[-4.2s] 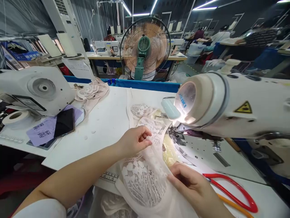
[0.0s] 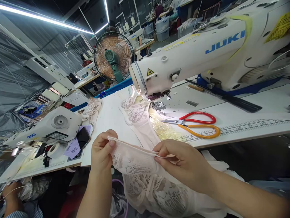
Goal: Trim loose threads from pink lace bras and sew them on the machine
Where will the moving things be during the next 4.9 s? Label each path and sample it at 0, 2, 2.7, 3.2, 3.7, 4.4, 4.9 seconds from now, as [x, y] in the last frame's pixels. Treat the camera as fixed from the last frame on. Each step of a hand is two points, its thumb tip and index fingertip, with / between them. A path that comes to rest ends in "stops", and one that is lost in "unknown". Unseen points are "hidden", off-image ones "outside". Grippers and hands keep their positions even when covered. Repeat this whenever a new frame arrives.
pink lace bra: [136, 161] [138, 146] [127, 157] [141, 162] [138, 160] [135, 161] [136, 165]
right hand: [158, 156]/[164, 164] [210, 136]/[210, 132] unknown

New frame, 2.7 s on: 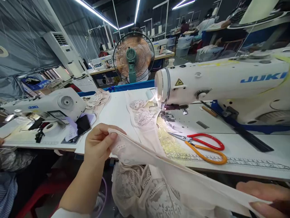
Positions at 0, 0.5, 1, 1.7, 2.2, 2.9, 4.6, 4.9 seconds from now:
pink lace bra: [140, 156] [143, 165] [142, 162] [139, 162] [137, 167] [137, 168] [153, 175] [152, 176]
left hand: [116, 134]/[113, 134] [139, 136]/[136, 137] [135, 138]/[133, 138] [137, 134]/[133, 137] [136, 133]/[133, 139] [136, 131]/[134, 137] [148, 159]/[151, 165] [156, 146]/[156, 154]

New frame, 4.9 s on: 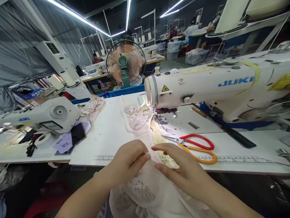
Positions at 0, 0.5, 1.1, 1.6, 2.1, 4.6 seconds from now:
pink lace bra: [145, 185] [138, 181] [139, 181] [143, 184] [145, 183] [155, 179]
left hand: [147, 153]/[147, 162] [132, 150]/[131, 154] [113, 157]/[116, 161] [120, 160]/[124, 163] [125, 158]/[129, 160] [163, 148]/[158, 148]
right hand: [159, 165]/[154, 152] [154, 179]/[152, 166] [162, 177]/[169, 188] [167, 185]/[160, 170] [165, 184]/[164, 189] [213, 193]/[207, 193]

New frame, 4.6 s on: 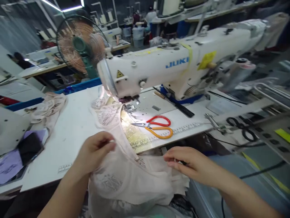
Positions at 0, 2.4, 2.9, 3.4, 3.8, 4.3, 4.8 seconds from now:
pink lace bra: [119, 174] [107, 177] [105, 178] [105, 178] [105, 178] [104, 177] [102, 186]
scissors with red and orange handles: [155, 127] hidden [142, 162] [143, 162] [144, 162] [150, 153] [151, 160]
left hand: [121, 142]/[116, 143] [130, 147]/[126, 151] [128, 148]/[126, 150] [128, 148]/[125, 150] [128, 148]/[125, 150] [124, 147]/[119, 151] [122, 156]/[121, 157]

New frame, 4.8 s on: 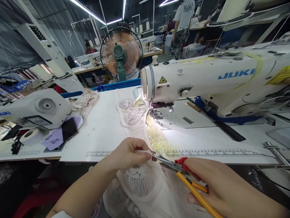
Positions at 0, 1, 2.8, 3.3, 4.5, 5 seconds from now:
pink lace bra: [141, 179] [146, 179] [172, 187] stops
pink lace bra: [133, 117] [133, 117] [129, 128] [135, 151] [139, 154] [150, 181]
scissors with red and orange handles: [184, 173] [187, 174] [176, 158] [163, 156] [181, 149] [163, 168]
left hand: [152, 158]/[150, 159] [153, 155]/[150, 160] [122, 135]/[124, 137] [134, 170]/[137, 164] [115, 170]/[120, 162] unknown
right hand: [188, 191]/[196, 186] [184, 181]/[197, 185] [168, 158]/[170, 158] [149, 162]/[157, 165] [164, 144]/[170, 145] [170, 180]/[171, 171]

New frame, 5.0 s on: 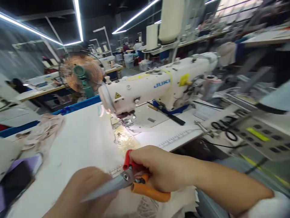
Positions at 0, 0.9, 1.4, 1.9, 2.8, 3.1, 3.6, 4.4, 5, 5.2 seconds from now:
pink lace bra: [122, 200] [107, 183] [119, 180] [122, 178] [114, 184] [115, 186] [114, 187] [117, 185] [114, 189] [114, 192]
scissors with red and orange handles: [134, 179] [142, 150] [148, 143] [150, 137] [155, 161] [155, 163] [154, 160] [148, 150] [146, 149] [145, 149]
right hand: [142, 188]/[140, 178] [142, 154]/[146, 153] [144, 150]/[152, 146] [143, 147]/[145, 145] [148, 172]/[155, 162] [149, 173]/[157, 163] [147, 172]/[159, 167] [145, 154]/[145, 151] [139, 153]/[141, 151] [142, 152]/[145, 150]

